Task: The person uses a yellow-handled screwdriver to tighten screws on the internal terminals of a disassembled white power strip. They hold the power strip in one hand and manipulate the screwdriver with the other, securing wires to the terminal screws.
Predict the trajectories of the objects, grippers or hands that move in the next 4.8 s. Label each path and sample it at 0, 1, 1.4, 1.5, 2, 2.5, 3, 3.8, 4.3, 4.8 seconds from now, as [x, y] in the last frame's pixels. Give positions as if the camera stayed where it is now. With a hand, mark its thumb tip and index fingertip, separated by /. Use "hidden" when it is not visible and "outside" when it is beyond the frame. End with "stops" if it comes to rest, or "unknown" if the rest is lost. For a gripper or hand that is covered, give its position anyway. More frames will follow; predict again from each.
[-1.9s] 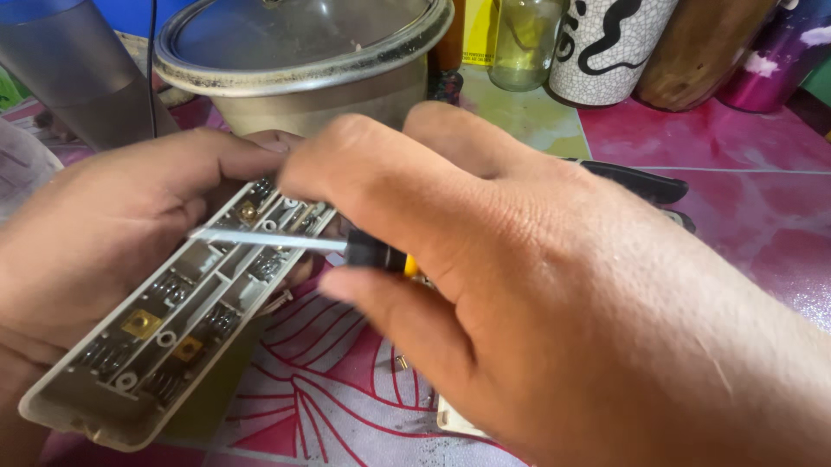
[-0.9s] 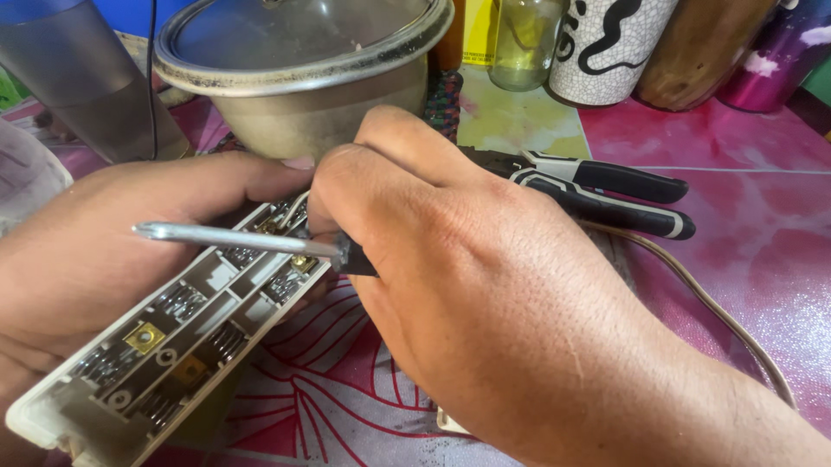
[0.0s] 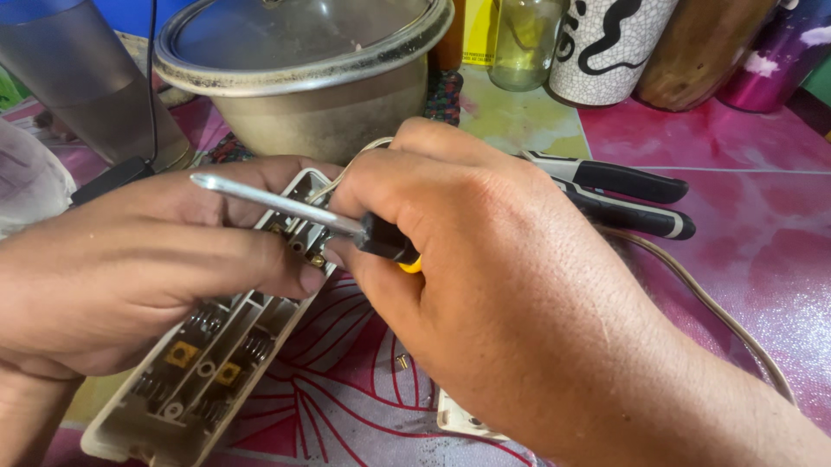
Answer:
yellow-handled screwdriver: [396, 248] [442, 227] [437, 236] [437, 236] [436, 238] [395, 247] [376, 241] [381, 253] [371, 246] [417, 253]
open white power strip body: [223, 332] [218, 299] [220, 299] [220, 299] [213, 294] [216, 298] [221, 294] [221, 299] [224, 298] [217, 303]
beige two-wire power cord: [387, 140] [368, 134] [369, 132] [371, 133] [366, 133] [364, 130] [371, 128] [376, 134] stops
left hand: [303, 269]/[337, 237] [279, 238]/[310, 214] [278, 232]/[310, 203] [276, 232]/[311, 201] [271, 215]/[304, 209] [281, 202]/[300, 210] [276, 184]/[312, 211] [297, 200]/[315, 209] [298, 199]/[314, 217] [300, 199]/[312, 222]
right hand: [353, 263]/[353, 231] [429, 265]/[406, 207] [422, 278]/[407, 228] [421, 280]/[410, 230] [423, 277]/[413, 240] [406, 277]/[392, 243] [411, 276]/[419, 255] [417, 294]/[421, 267] [415, 289]/[418, 265] [420, 291]/[429, 259]

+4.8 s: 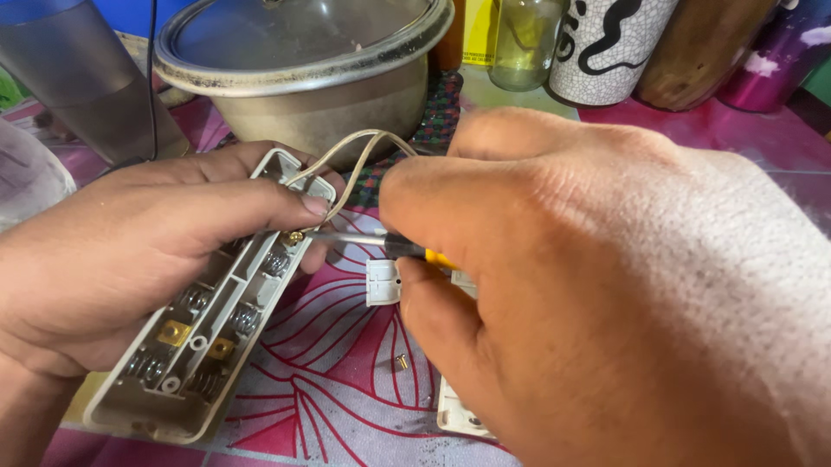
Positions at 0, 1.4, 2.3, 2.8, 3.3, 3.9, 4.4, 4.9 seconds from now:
yellow-handled screwdriver: [418, 250] [391, 157] [401, 154] [394, 156] [429, 147] [449, 107] [441, 114] [431, 122]
open white power strip body: [218, 301] [253, 294] [263, 289] [250, 279] [222, 255] [229, 259] stops
beige two-wire power cord: [378, 132] [334, 146] [354, 128] [341, 117] [340, 84] [335, 87] [334, 89] [347, 100]
left hand: [301, 197]/[313, 220] [280, 134]/[307, 193] [303, 208]/[359, 176] [300, 215]/[344, 177] [265, 194]/[306, 144] [258, 197]/[295, 150] [258, 206]/[294, 163] [265, 211]/[298, 180]
right hand: [421, 289]/[430, 257] [318, 226]/[355, 157] [348, 208]/[379, 157] [361, 219]/[393, 157] [437, 174]/[448, 118] [516, 57]/[495, 45] [499, 71]/[485, 40] [471, 82]/[456, 62]

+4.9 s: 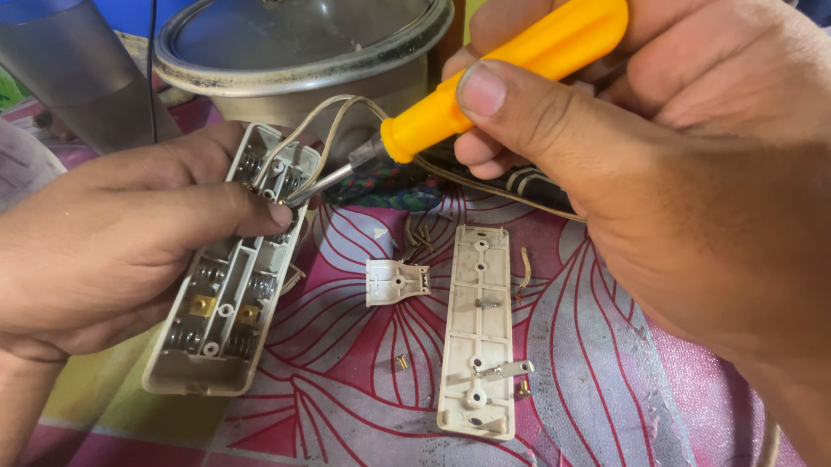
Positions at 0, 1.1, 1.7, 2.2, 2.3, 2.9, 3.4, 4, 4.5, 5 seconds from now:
yellow-handled screwdriver: [438, 117] [427, 123] [422, 125] [417, 121] [418, 122] [417, 125] [412, 130] [416, 151] [421, 153] [412, 130]
open white power strip body: [239, 262] [236, 271] [234, 272] [225, 267] [224, 267] [222, 269] [230, 268] [235, 268] [238, 265] [242, 270]
beige two-wire power cord: [352, 99] [348, 101] [352, 104] [352, 101] [353, 101] [348, 104] [353, 102] [381, 129] [379, 137] [355, 118]
left hand: [271, 210]/[303, 179] [273, 217]/[296, 204] [274, 219]/[297, 211] [245, 186]/[282, 191] [252, 219]/[274, 197] [243, 218]/[268, 207] [246, 170]/[291, 181] [245, 163]/[285, 193] [303, 233]/[321, 178] [310, 217]/[304, 148]
right hand: [477, 76]/[462, 57] [474, 86]/[455, 55] [471, 86]/[459, 56] [468, 77]/[459, 49] [468, 76]/[459, 41] [462, 76]/[460, 41] [452, 90]/[457, 61] [426, 103]/[451, 103] [424, 99]/[454, 121] [453, 127]/[448, 57]

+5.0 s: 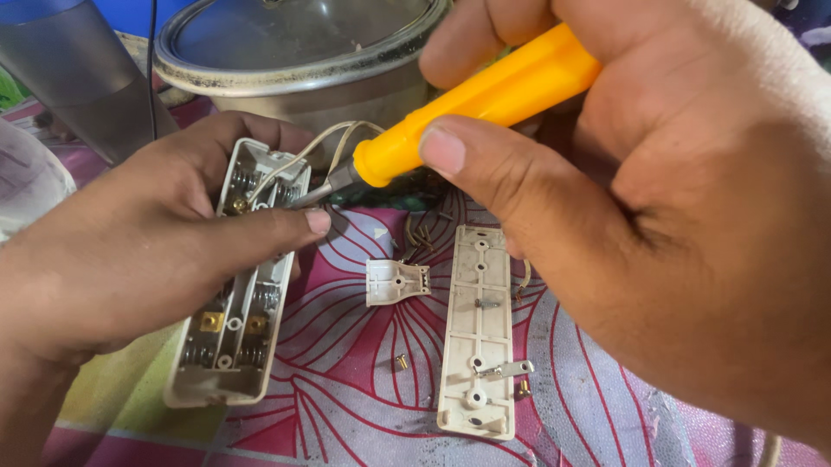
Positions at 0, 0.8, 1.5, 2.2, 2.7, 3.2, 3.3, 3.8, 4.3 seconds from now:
yellow-handled screwdriver: [415, 139] [409, 171] [414, 155] [408, 170] [422, 151] [459, 132] [459, 132] [471, 125] [462, 148]
open white power strip body: [243, 275] [249, 275] [251, 265] [247, 265] [243, 261] [258, 266] [249, 266] [251, 231] [241, 205]
beige two-wire power cord: [357, 123] [353, 126] [358, 119] [366, 122] [371, 118] [390, 121] [390, 127] [387, 98] [394, 101]
left hand: [312, 222]/[306, 152] [325, 218]/[295, 164] [320, 212]/[284, 156] [313, 214]/[290, 157] [227, 117]/[312, 130] [220, 163]/[312, 142] [214, 168]/[310, 156] [210, 157]/[268, 109] [201, 141]/[233, 78]
right hand: [457, 136]/[452, 67] [423, 113]/[507, 178] [441, 150]/[449, 121] [432, 124]/[485, 138] [443, 155]/[459, 107] [486, 133]/[498, 76] [490, 133]/[504, 67] [500, 138]/[495, 75] [500, 166]/[495, 120]

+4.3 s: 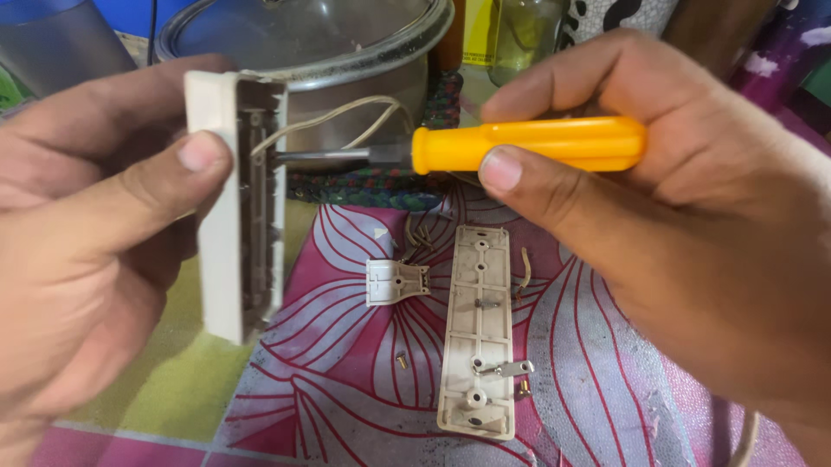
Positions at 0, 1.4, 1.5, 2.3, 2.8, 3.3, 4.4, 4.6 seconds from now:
yellow-handled screwdriver: [461, 148] [429, 186] [430, 190] [423, 202] [428, 193] [426, 207] [409, 206] [415, 209]
open white power strip body: [241, 208] [215, 236] [218, 239] [213, 242] [218, 244] [216, 244] [207, 245] [210, 247]
beige two-wire power cord: [392, 101] [377, 151] [377, 150] [376, 155] [379, 152] [380, 155] [371, 158] [380, 164]
left hand: [200, 145]/[231, 80] [158, 159]/[199, 110] [160, 158]/[202, 107] [158, 157]/[204, 111] stops
right hand: [500, 165]/[493, 119] [494, 179]/[487, 199] [496, 174]/[492, 206] [483, 209]/[501, 249] [471, 212]/[485, 218] [493, 201]/[515, 258] [463, 233]/[495, 214] [488, 205]/[535, 248]

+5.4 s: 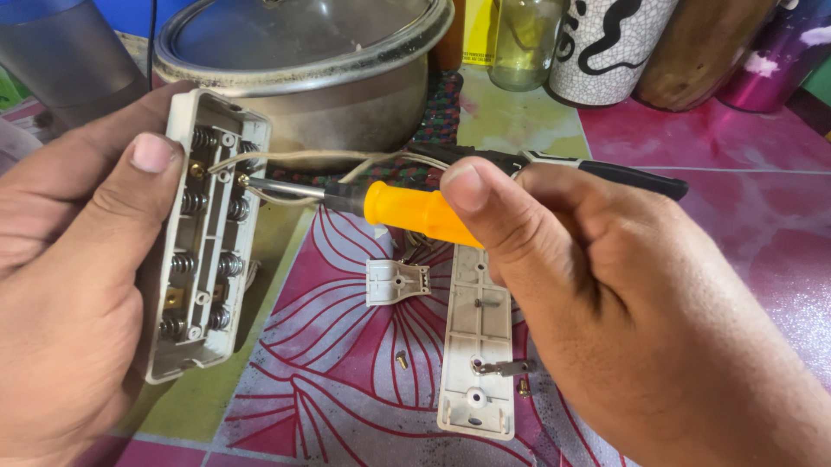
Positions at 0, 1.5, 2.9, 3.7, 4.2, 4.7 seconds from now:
yellow-handled screwdriver: [413, 210] [416, 199] [413, 199] [411, 196] [419, 197] [431, 210]
open white power strip body: [205, 235] [212, 240] [210, 240] [211, 239] [214, 236] [220, 244]
beige two-wire power cord: [379, 157] [393, 162] [399, 164] [397, 163] [400, 164] [405, 165]
left hand: [150, 149]/[198, 102] [168, 153]/[218, 104] [164, 149]/[216, 105] [159, 150]/[206, 94] [162, 151]/[190, 81] [172, 153]/[205, 88]
right hand: [486, 211]/[500, 251] [505, 180]/[503, 224] [484, 192]/[508, 229] [474, 208]/[503, 219] [496, 173]/[535, 252] [565, 121]/[562, 266]

